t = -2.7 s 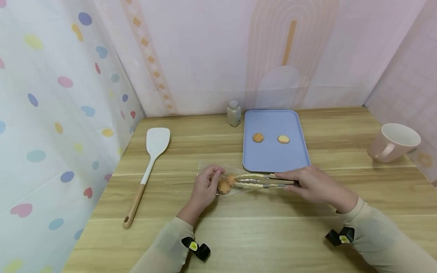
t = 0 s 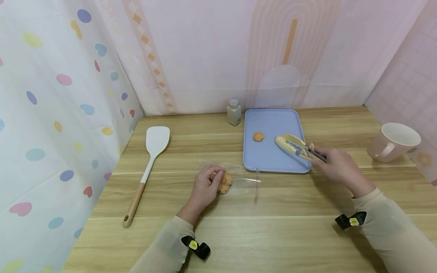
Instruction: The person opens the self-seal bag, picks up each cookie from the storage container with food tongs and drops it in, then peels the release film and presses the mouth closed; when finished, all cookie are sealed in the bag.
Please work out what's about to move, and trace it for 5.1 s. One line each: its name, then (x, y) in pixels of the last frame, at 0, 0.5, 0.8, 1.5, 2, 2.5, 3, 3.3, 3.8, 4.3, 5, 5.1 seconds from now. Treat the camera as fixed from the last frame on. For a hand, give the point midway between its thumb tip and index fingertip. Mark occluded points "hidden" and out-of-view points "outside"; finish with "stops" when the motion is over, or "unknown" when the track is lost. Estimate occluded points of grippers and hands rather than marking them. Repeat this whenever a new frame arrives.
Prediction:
cream-tipped food tongs: (305, 152) (305, 159) (305, 161) (295, 163) (298, 167) (288, 189) (265, 187) (266, 187) (277, 186) (269, 187) (286, 183) (285, 183)
pale round cookie: (281, 140) (278, 145) (270, 154) (271, 153) (270, 154) (256, 180) (233, 187) (235, 189) (243, 186) (241, 186) stops
right hand: (300, 152) (301, 160) (300, 162) (291, 165) (296, 170) (286, 189) (262, 187) (264, 186) (274, 186) (267, 188) (285, 183) (284, 184)

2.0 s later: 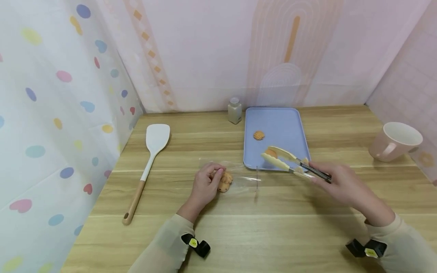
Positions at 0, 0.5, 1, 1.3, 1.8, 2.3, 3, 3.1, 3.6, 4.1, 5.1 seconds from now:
cream-tipped food tongs: (299, 166) (289, 188) (265, 186) (266, 186) (277, 185) (269, 186) (287, 182) (286, 182) (278, 185) (279, 177) (293, 148)
pale round cookie: (271, 153) (257, 179) (233, 186) (236, 187) (244, 185) (241, 185) (237, 186) stops
left hand: (214, 169) (214, 170) (215, 171) (216, 171) (217, 172) (217, 172) (216, 172) (217, 173) (218, 174) (223, 177) (218, 173)
right hand: (296, 170) (286, 188) (262, 186) (264, 185) (274, 185) (267, 187) (285, 182) (285, 183) (276, 186) (279, 179) (291, 152)

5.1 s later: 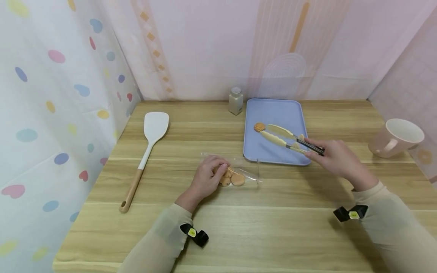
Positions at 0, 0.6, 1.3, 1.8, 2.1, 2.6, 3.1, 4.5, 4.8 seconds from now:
cream-tipped food tongs: (295, 142) (286, 135) (287, 136) (302, 164) (295, 177) (280, 173) (270, 176) (353, 151) (356, 153)
golden swirl cookie: (259, 127) (260, 127) (262, 126) (264, 150) (257, 168) (244, 174) (235, 179) stops
right hand: (292, 146) (281, 137) (282, 139) (301, 166) (296, 177) (278, 172) (269, 176) (349, 153) (351, 155)

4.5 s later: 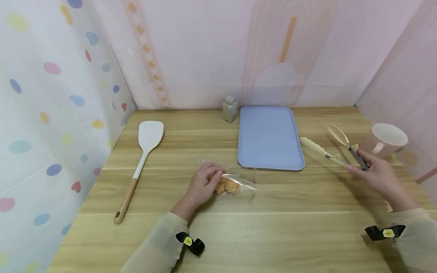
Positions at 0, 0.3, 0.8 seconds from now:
right hand: (339, 156) (341, 158) (334, 166)

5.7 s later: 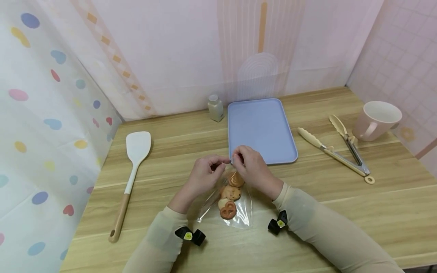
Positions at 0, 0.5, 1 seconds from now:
clear self-seal bag: (227, 199) (229, 192) (222, 170)
golden swirl cookie: (236, 179) (238, 177) (226, 161)
thin clear release film strip: (231, 162) (247, 147) (260, 130)
left hand: (217, 163) (207, 157) (193, 146)
right hand: (226, 156) (244, 138) (259, 125)

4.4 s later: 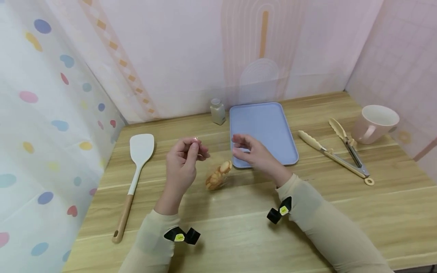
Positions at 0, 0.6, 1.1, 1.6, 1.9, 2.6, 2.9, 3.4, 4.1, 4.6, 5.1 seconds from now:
clear self-seal bag: hidden (218, 166) (218, 166) (225, 178) (227, 180) (225, 178) (225, 176) (224, 177) (224, 174) (224, 173) (226, 171)
golden swirl cookie: hidden (231, 174) (229, 172) (238, 184) (238, 180) (235, 179) (236, 177) (234, 176) (234, 175) (235, 174) (239, 173)

